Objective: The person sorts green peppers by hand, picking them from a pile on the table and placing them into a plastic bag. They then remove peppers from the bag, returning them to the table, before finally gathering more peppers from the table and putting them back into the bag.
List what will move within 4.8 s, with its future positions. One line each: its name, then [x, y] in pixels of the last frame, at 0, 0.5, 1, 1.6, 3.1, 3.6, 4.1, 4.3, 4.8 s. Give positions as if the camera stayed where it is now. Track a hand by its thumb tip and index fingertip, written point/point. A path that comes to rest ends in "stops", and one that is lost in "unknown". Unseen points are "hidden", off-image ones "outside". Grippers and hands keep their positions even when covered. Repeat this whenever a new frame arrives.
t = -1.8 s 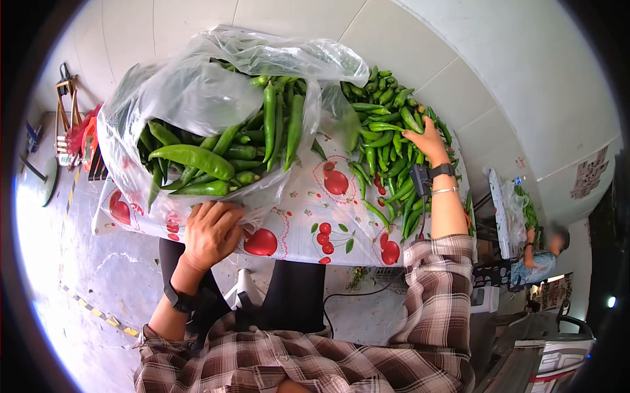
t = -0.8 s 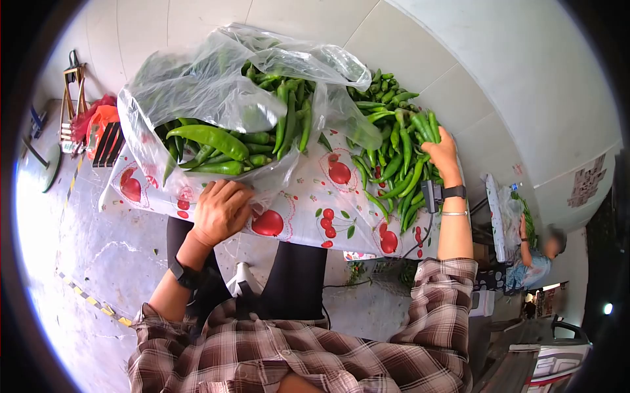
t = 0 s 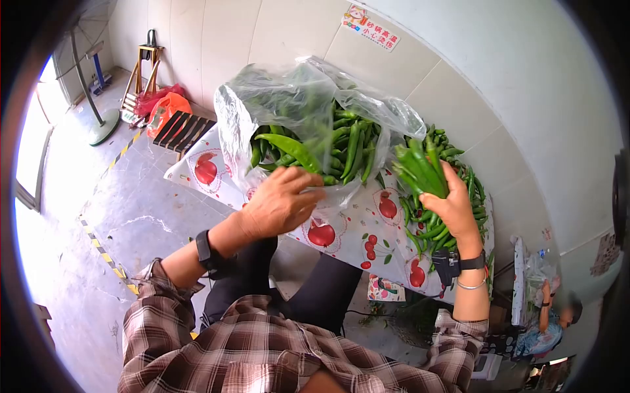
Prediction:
clear plastic bag of peppers: [310, 133] [314, 132] [307, 126] [305, 138] [295, 136] stops
handful of green peppers: [421, 169] [358, 137] [300, 113] hidden hidden hidden hidden hidden hidden
left hand: [310, 207]/[324, 195] [259, 94]/[281, 67] [228, 89]/[234, 58] [235, 113]/[231, 88] [234, 151]/[219, 131] [234, 152]/[218, 132] [235, 155]/[217, 133] [237, 155]/[220, 133] [235, 152]/[222, 133]
right hand: [425, 197]/[426, 164] [374, 162]/[368, 128] [315, 129]/[316, 97] [458, 241]/[466, 230] [457, 260]/[465, 242] [451, 261]/[461, 247] [458, 259]/[465, 254] [457, 254]/[461, 253] [445, 235]/[463, 232]

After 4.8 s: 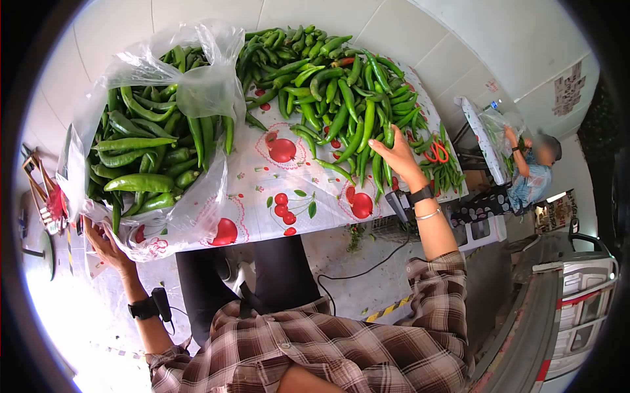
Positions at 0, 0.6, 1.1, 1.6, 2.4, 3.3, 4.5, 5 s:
clear plastic bag of peppers: [153, 140] [155, 144] [154, 147] [141, 155] [96, 177] [144, 149] [157, 145] [155, 146]
handful of green peppers: [386, 147] [372, 133] [391, 126] [411, 119] [128, 105] [121, 120] hidden hidden
handful of green peppers: hidden hidden hidden hidden hidden hidden [385, 153] [407, 176]
left hand: [103, 220]/[86, 212] [103, 223]/[86, 213] [103, 224]/[86, 213] [82, 237]/[69, 222] [30, 159]/[38, 148] [50, 201]/[40, 178] [97, 222]/[97, 220] [96, 221]/[96, 218]
right hand: [371, 142]/[393, 125] [361, 137]/[381, 111] [385, 132]/[390, 117] [408, 125]/[406, 114] [148, 169]/[115, 98] [230, 80]/[229, 35] [379, 166]/[392, 144] [402, 166]/[404, 153]

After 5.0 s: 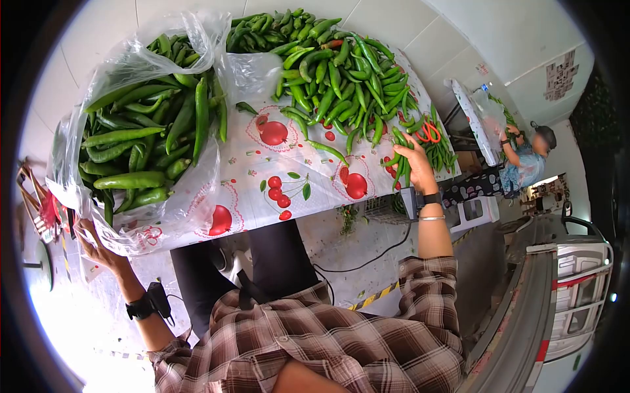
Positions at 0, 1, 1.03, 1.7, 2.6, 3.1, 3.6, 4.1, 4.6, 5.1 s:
clear plastic bag of peppers: [143, 138] [143, 138] [143, 137] hidden [142, 135] [141, 140] [118, 157] [61, 188] [102, 146] [145, 134]
handful of green peppers: [401, 155] [381, 96] [377, 96] [357, 108] [359, 112] [387, 109] [342, 97] [80, 151] hidden hidden
right hand: [395, 146]/[397, 133] [373, 86]/[381, 77] [368, 85]/[378, 77] [344, 104]/[366, 78] [351, 117]/[370, 84] [380, 106]/[395, 85] [335, 98]/[342, 44] [101, 141]/[59, 132] [128, 74]/[123, 47] [372, 88]/[387, 75]

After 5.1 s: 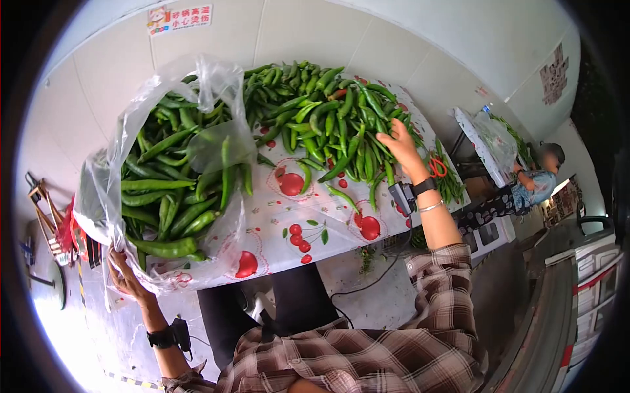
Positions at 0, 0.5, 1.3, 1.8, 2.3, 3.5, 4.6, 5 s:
clear plastic bag of peppers: [172, 182] [169, 180] [166, 182] [167, 184] [167, 182] [168, 187] [104, 233] [105, 236]
handful of green peppers: hidden [402, 133] [398, 125] [397, 128] [396, 134] [405, 112] [105, 215] [105, 215]
long green pepper: hidden hidden hidden hidden hidden hidden [138, 152] [132, 190]
left hand: [110, 252]/[111, 243] [112, 256]/[112, 248] [118, 269]/[107, 262] [116, 271]/[108, 262] [117, 266]/[107, 258] [113, 255]/[112, 245] [43, 241]/[50, 225] [46, 252]/[52, 234]
right hand: [377, 134]/[390, 120] [396, 129]/[417, 130] [391, 120]/[398, 121] [391, 124]/[393, 121] [388, 129]/[387, 119] [405, 103]/[403, 96] [150, 136]/[146, 122] [136, 163]/[130, 155]

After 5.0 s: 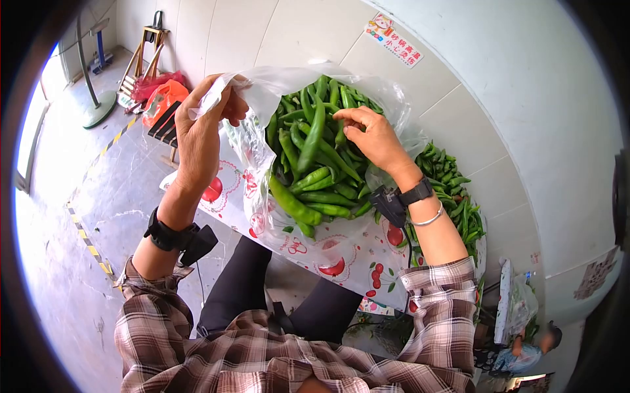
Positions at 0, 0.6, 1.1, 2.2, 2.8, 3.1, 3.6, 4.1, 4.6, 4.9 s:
clear plastic bag of peppers: [320, 157] [317, 160] [319, 160] [330, 161] [318, 156] [316, 153] [313, 153] [316, 155] [310, 153] [306, 151]
long green pepper: [313, 138] [317, 181] stops
curved green pepper: hidden [344, 109] [374, 108] [338, 127] stops
small green pepper: hidden hidden hidden hidden [468, 318] [471, 313] [458, 309] [467, 304] [463, 275] [461, 277]
left hand: [224, 84]/[245, 83] [221, 91]/[241, 91] [227, 96]/[247, 96] [221, 107]/[234, 109] [232, 145]/[235, 151] [235, 151]/[229, 154] [230, 150]/[229, 153] [233, 154]/[233, 158] [223, 154]/[225, 156] [217, 156]/[215, 151]
right hand: [346, 129]/[343, 118] [349, 129]/[355, 118] [371, 127]/[368, 123] [411, 234]/[419, 225] [460, 321]/[463, 324] [464, 318]/[464, 322] [454, 312]/[455, 318] [466, 305]/[467, 307] [461, 277]/[464, 279] [459, 282]/[463, 282]

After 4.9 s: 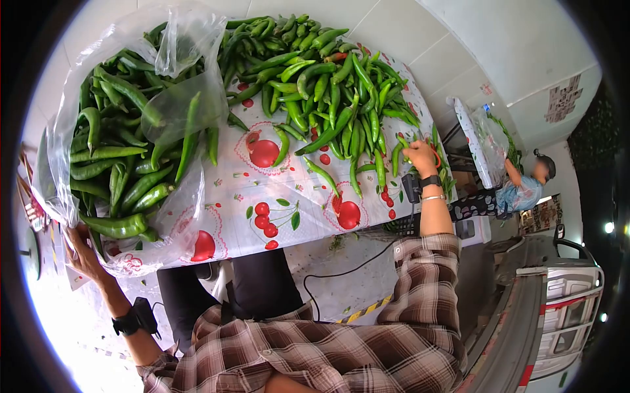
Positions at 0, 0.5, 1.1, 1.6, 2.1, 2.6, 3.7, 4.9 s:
clear plastic bag of peppers: [133, 140] [135, 139] [137, 142] [138, 144] [129, 153] [98, 181] [77, 183] [105, 60]
handful of green peppers: [392, 162] [394, 160] [385, 160] [377, 169] [329, 167] [326, 149] hidden hidden
left hand: [72, 230]/[72, 225] [72, 228]/[72, 222] [86, 229]/[70, 222] [84, 228]/[72, 219] [83, 228]/[73, 215] [55, 240]/[60, 230] unknown
right hand: [404, 152]/[409, 149] [395, 158]/[404, 153] [378, 174]/[389, 157] [367, 186]/[376, 177] [327, 189]/[339, 168] [320, 180]/[324, 162] [198, 137]/[192, 107] [167, 72]/[168, 37]

